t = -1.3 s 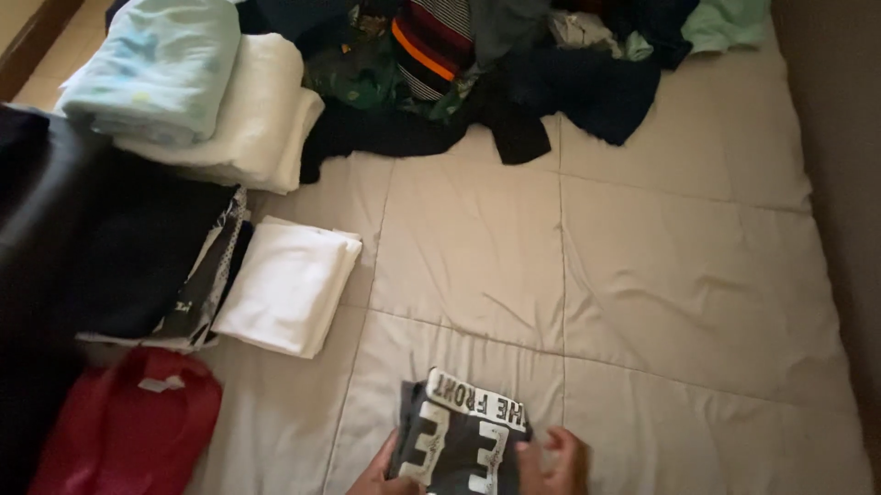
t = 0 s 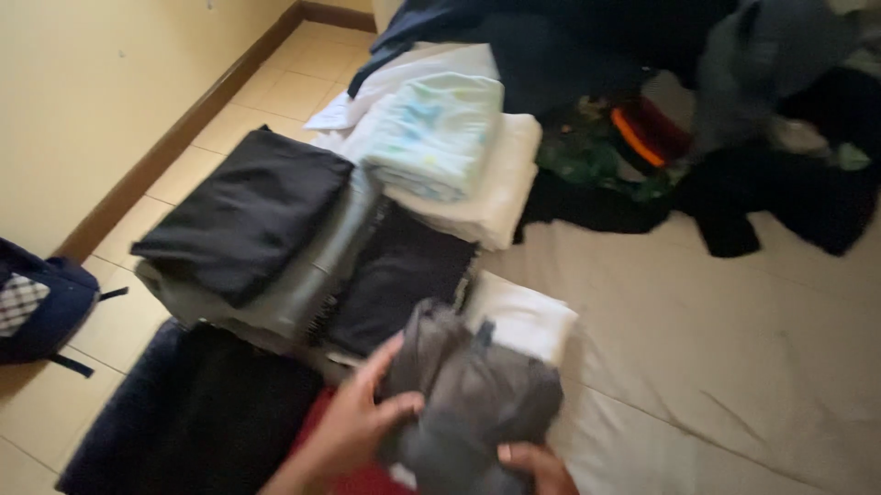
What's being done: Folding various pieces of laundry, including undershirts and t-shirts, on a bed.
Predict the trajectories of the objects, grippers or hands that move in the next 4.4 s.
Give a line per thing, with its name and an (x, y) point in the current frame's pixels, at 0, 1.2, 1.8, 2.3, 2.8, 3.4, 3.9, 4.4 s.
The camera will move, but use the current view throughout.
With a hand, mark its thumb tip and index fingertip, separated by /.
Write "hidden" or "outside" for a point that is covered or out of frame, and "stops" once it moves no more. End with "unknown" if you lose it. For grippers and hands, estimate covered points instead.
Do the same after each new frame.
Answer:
dark gray t-shirt with white lettering: (471, 401) (408, 297) (369, 295) stops
black t-shirt: (723, 220) (723, 220) (723, 220) (723, 220) (723, 220) (728, 221) (738, 339) (759, 442)
left hand: (422, 402)/(410, 337) (410, 297)/(407, 257) (478, 324)/(469, 286) (756, 405)/(749, 368) (732, 321)/(723, 289) (730, 276)/(726, 269) (775, 454)/(745, 429) unknown
right hand: (499, 454)/(485, 432) (398, 298)/(416, 268) (505, 360)/(511, 328) (735, 427)/(747, 387) (757, 389)/(756, 323) (732, 368)/(728, 317) (764, 371)/(742, 360) (799, 446)/(784, 424)

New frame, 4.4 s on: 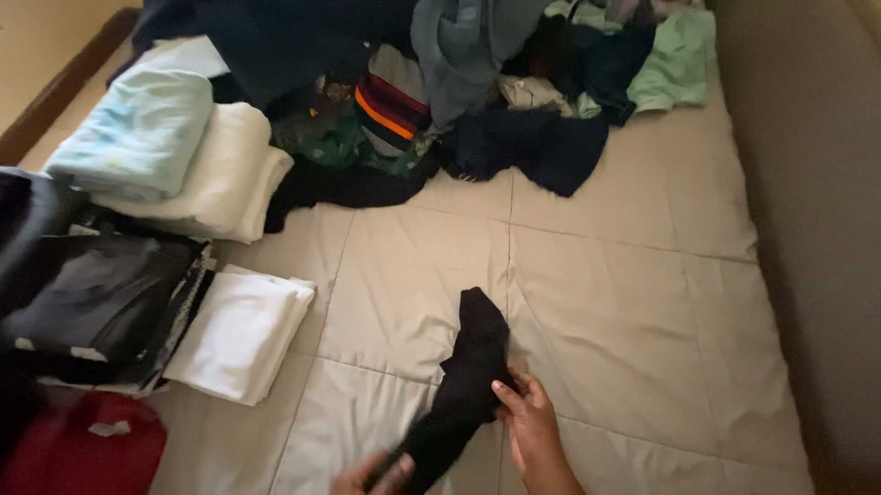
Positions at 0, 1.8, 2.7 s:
black t-shirt: (463, 389) (418, 424) (487, 344)
right hand: (500, 387)/(508, 368) (564, 388)/(545, 385) (637, 425)/(642, 455)

